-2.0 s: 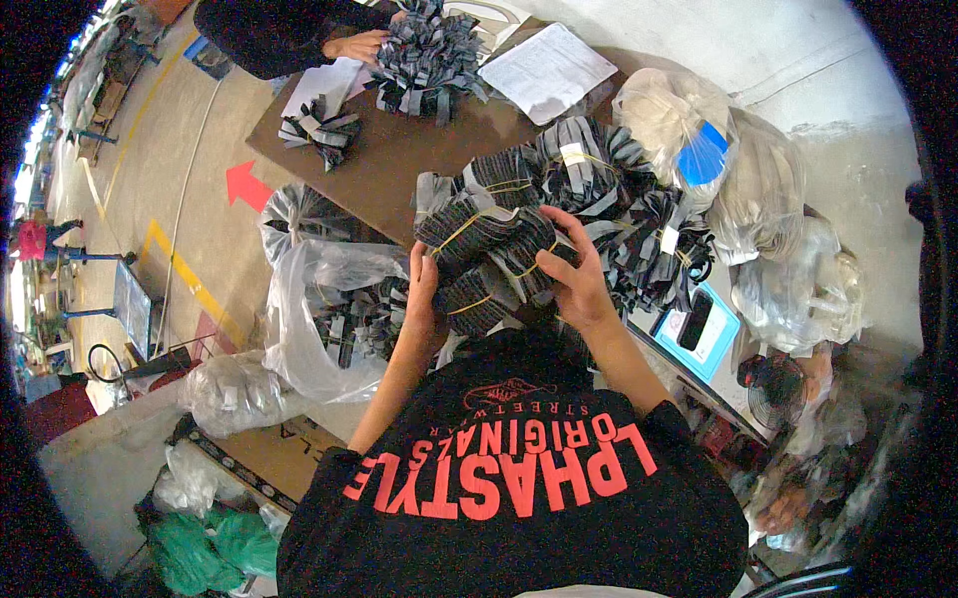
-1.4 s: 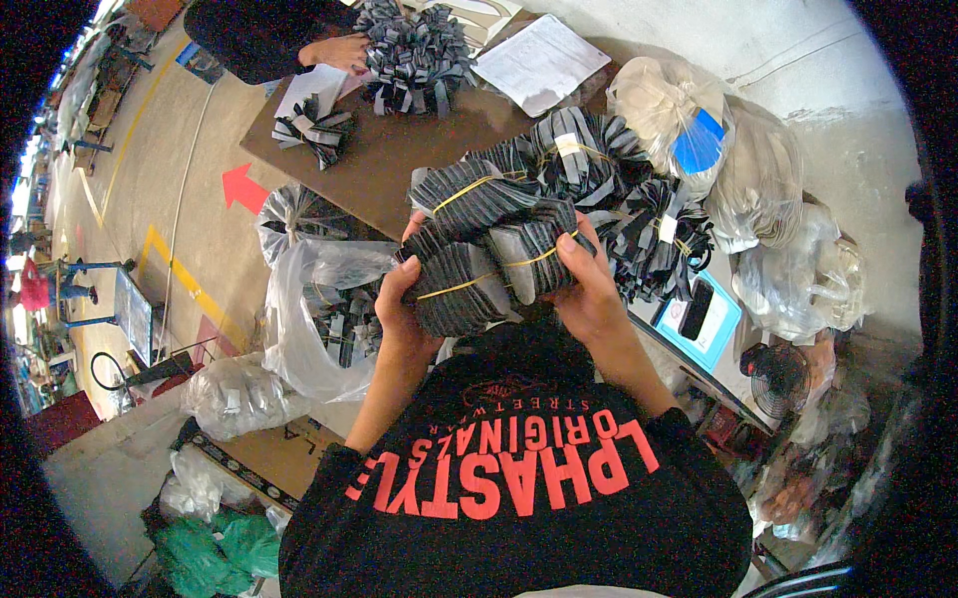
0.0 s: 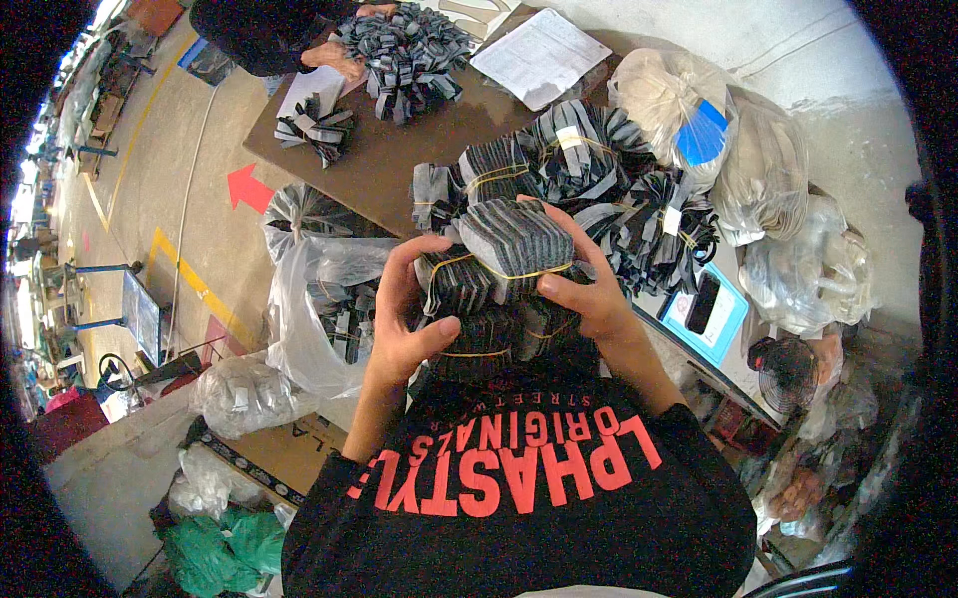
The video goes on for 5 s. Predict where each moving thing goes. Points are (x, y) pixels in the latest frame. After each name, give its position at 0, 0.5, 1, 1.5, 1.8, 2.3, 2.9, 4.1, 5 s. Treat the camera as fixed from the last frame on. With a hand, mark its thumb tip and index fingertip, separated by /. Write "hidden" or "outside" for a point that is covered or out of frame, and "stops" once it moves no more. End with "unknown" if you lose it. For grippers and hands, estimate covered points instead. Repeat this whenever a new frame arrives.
banded bundle of grey fabric stacks: (497, 281) (508, 277) (530, 295) (531, 293) (526, 294) (618, 235) (617, 194) (635, 205) (635, 205)
open clear plastic bag of fabric bundles: (326, 314) (326, 314) (326, 314) (326, 314) (326, 314) (326, 314) (326, 314) (355, 312) (372, 297)
left hand: (457, 326)/(438, 239) (480, 339)/(433, 230) (439, 309)/(440, 242) (440, 297)/(441, 242) (442, 293)/(441, 242) (505, 279)/(508, 214) (355, 327)/(349, 316) (336, 286)/(322, 295) (339, 252)/(307, 279)
right hand: (531, 287)/(529, 204) (579, 266)/(540, 205) (595, 258)/(552, 241) (591, 248)/(547, 234) (593, 250)/(542, 237) (677, 217)/(653, 208) (623, 174)/(654, 138) (524, 253)/(528, 246) (530, 257)/(535, 251)

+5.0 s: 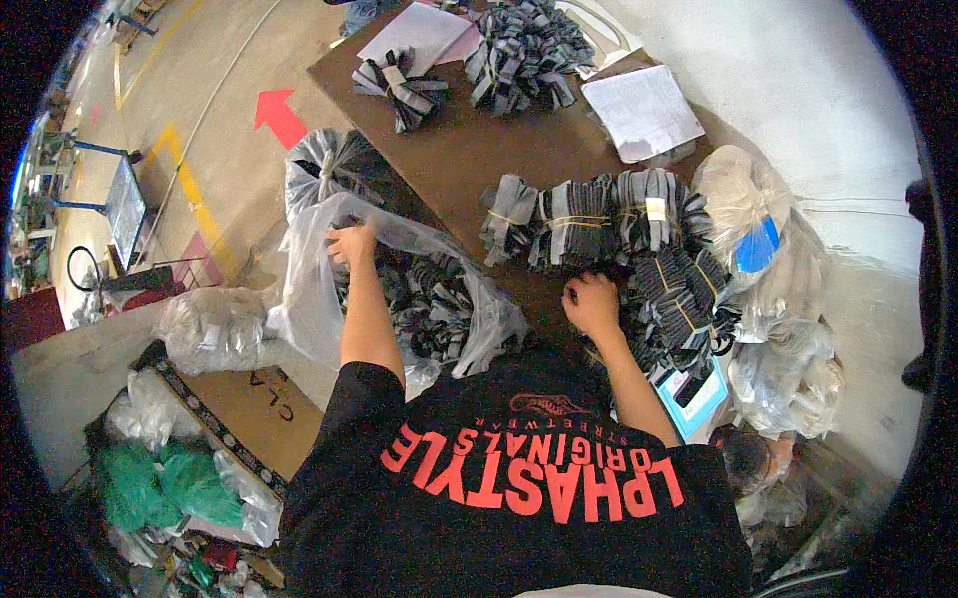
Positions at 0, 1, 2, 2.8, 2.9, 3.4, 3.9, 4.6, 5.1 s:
large banded bundle of grey fabric strips: hidden hidden (508, 300) (563, 302) (561, 311) (576, 351) (564, 346) (579, 315) (578, 303)
open clear plastic bag of fabric bundles: (401, 287) (394, 293) (383, 338) stops
left hand: (365, 220)/(321, 237) (342, 251)/(322, 268) (443, 315)/(462, 288) (450, 277)/(508, 258) (451, 283)/(509, 257) (474, 295)/(518, 266) (466, 284)/(505, 260) (525, 313)/(518, 242) (567, 362)/(525, 262)
right hand: (567, 294)/(572, 289) (564, 296)/(571, 287) (574, 287)/(570, 238) (637, 345)/(701, 265) (634, 354)/(690, 270) (633, 355)/(680, 294) (645, 333)/(689, 280) (635, 297)/(600, 286) (594, 344)/(633, 271)

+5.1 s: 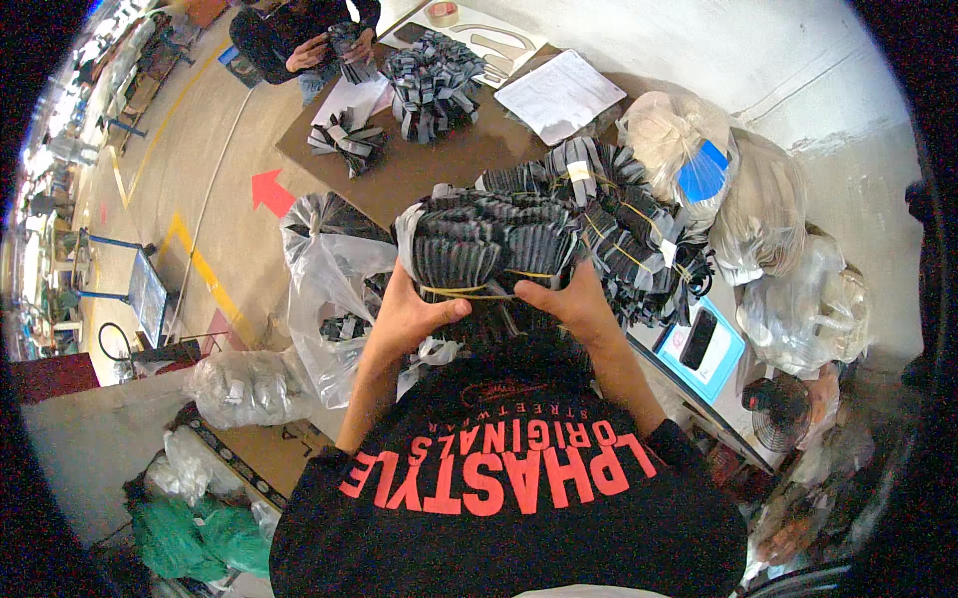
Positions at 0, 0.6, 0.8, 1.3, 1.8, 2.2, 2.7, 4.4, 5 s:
large banded bundle of grey fabric strips: (486, 257) (487, 254) (487, 255) (492, 260) (489, 266) (496, 262) (496, 326) (496, 384) (502, 384)
left hand: (474, 303)/(439, 237) (482, 297)/(389, 206) (465, 283)/(397, 214) (441, 280)/(387, 215) (451, 301)/(371, 227) (454, 303)/(388, 220) (476, 338)/(481, 260) (454, 382)/(460, 351) (458, 398)/(498, 363)
right hand: (511, 290)/(547, 223) (499, 287)/(557, 223) (499, 292)/(557, 214) (522, 291)/(574, 212) (551, 320)/(586, 236) (553, 315)/(595, 232) (562, 371)/(560, 244) (568, 428)/(538, 367) (566, 429)/(531, 364)

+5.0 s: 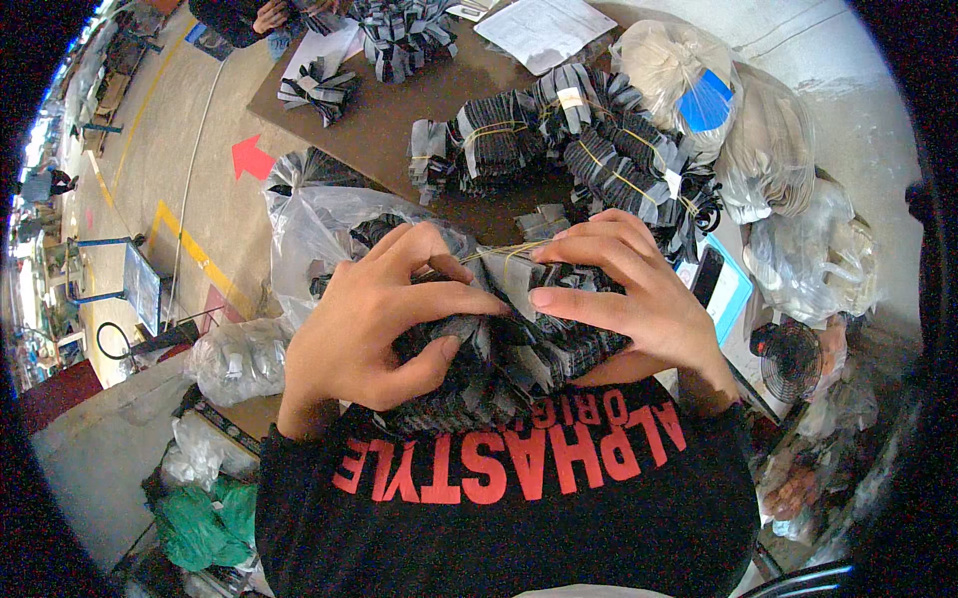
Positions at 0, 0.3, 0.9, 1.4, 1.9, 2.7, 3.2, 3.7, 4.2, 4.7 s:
banded bundle of grey fabric stacks: (621, 169) (621, 169) (621, 169) (621, 169) (621, 169) (621, 169) (621, 169) (614, 158) (533, 198) (559, 202)
large banded bundle of grey fabric strips: (494, 332) (490, 333) (487, 330) (492, 329) (490, 327) (427, 287) (406, 272) (410, 281) (404, 271) (467, 202)
bushy bundle of strips with white tag: (686, 206) (686, 206) (686, 206) (686, 206) (686, 206) (686, 206) (686, 206) (686, 206) (686, 206) (662, 196)
left hand: (444, 351)/(488, 306) (429, 349)/(470, 323) (426, 346)/(456, 328) (424, 347)/(452, 325) (432, 334)/(456, 313) (356, 218)/(395, 205) (373, 214)/(410, 204) (375, 224)/(409, 213) (377, 229)/(410, 219) (457, 174)/(489, 174)
right hand: (573, 381)/(527, 306) (575, 369)/(523, 310) (577, 354)/(555, 282) (580, 351)/(563, 274) (579, 356)/(565, 261) (453, 307)/(468, 207) (597, 215)/(635, 183) (595, 203)/(642, 159) (536, 229)/(565, 179) (702, 220)/(701, 227)

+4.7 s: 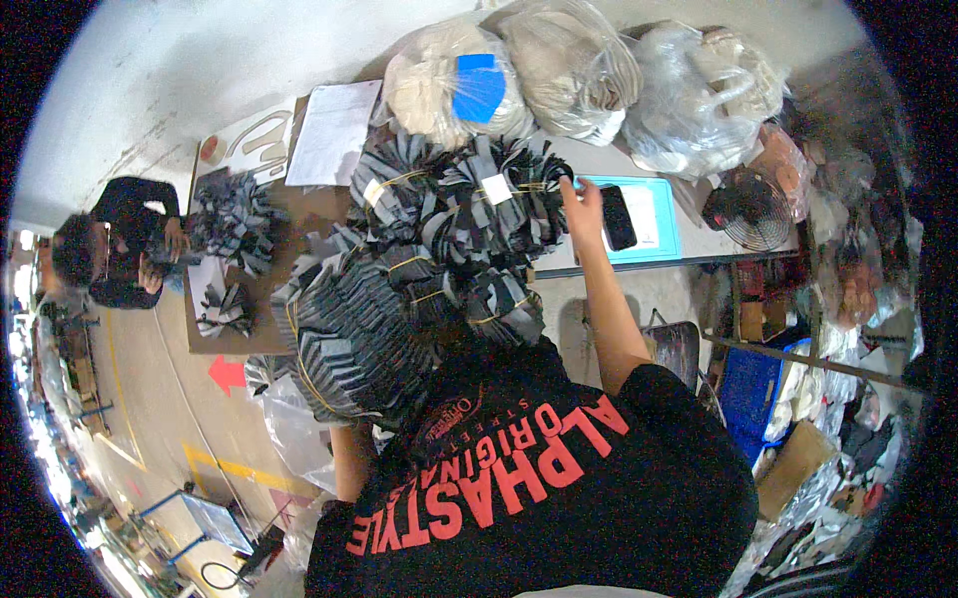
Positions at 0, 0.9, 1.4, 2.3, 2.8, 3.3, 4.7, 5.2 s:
large banded bundle of grey fabric strips: (356, 341) (431, 243) (473, 228) (487, 230) (496, 195) (553, 136) (544, 127) (544, 127)
bushy bundle of strips with white tag: (506, 197) (540, 183) (555, 171) (533, 208) stops
open clear plastic bag of fabric bundles: (299, 434) (299, 434) (299, 434) (299, 434) (299, 434) (299, 434) (352, 418) (358, 425)
light blue folder with paper: (632, 220) (632, 220) (632, 220) (647, 216) (659, 219) stops
black smartphone: (617, 217) (617, 217) (617, 217) (638, 210) (656, 212) stops
left hand: (333, 328)/(357, 307) (398, 211)/(426, 201) (445, 198)/(471, 191) (462, 210)/(484, 203) (462, 169)/(487, 164) (472, 131)/(464, 130) (400, 438)/(385, 424) (380, 397)/(361, 389)
right hand: (559, 181)/(568, 184) (539, 210)/(570, 196) (577, 183)/(580, 189) (597, 236)/(622, 204) (625, 200)/(632, 169) (563, 187)/(611, 154) (413, 411)/(410, 403) (397, 358)/(395, 348)

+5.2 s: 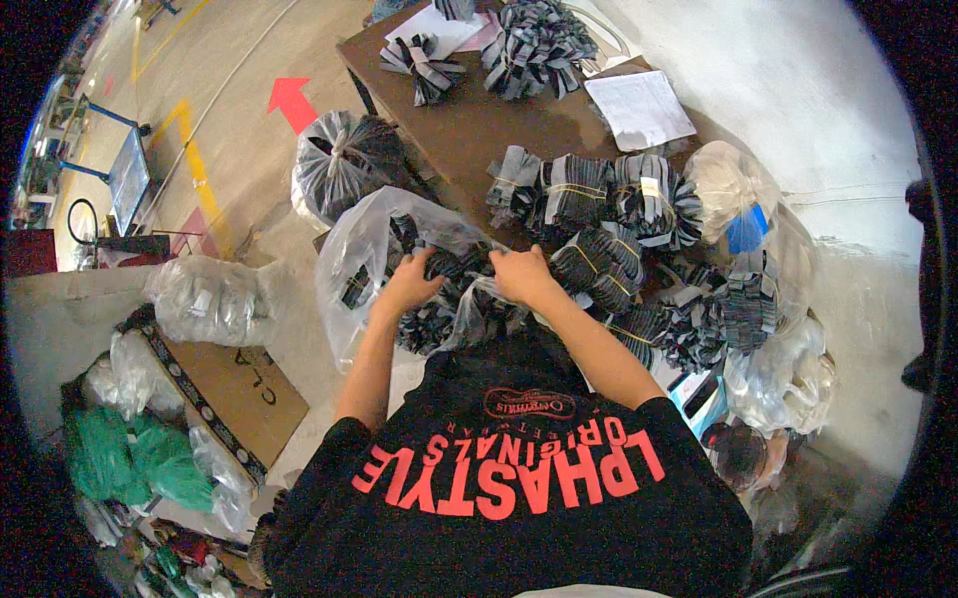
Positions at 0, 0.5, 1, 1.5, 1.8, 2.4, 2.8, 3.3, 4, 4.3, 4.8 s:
banded bundle of rounded grey fabric pieces: (442, 266) (457, 243) (410, 257) (501, 248) (556, 218) (593, 237) (592, 235) (540, 250) (585, 251) (682, 325) (649, 345)
open clear plastic bag of fabric bundles: (404, 277) (405, 272) (406, 279) (368, 257) stops
left hand: (441, 278)/(429, 252) (466, 260)/(442, 223) (398, 268)/(377, 241) (474, 302)/(463, 197) (496, 247)/(488, 194) (565, 280)/(531, 184) (549, 255)/(534, 183) (495, 235)/(490, 213) (530, 252)/(527, 219) (537, 244)/(546, 229) (633, 329)/(654, 306)
right hand: (498, 274)/(500, 265) (504, 281)/(501, 276) (493, 268)/(487, 261) (529, 285)/(538, 203) (571, 279)/(631, 197) (585, 289)/(662, 223) (578, 296)/(650, 224) (536, 304)/(593, 226) (591, 287)/(618, 245) (695, 352)/(713, 331) (659, 357)/(682, 343)

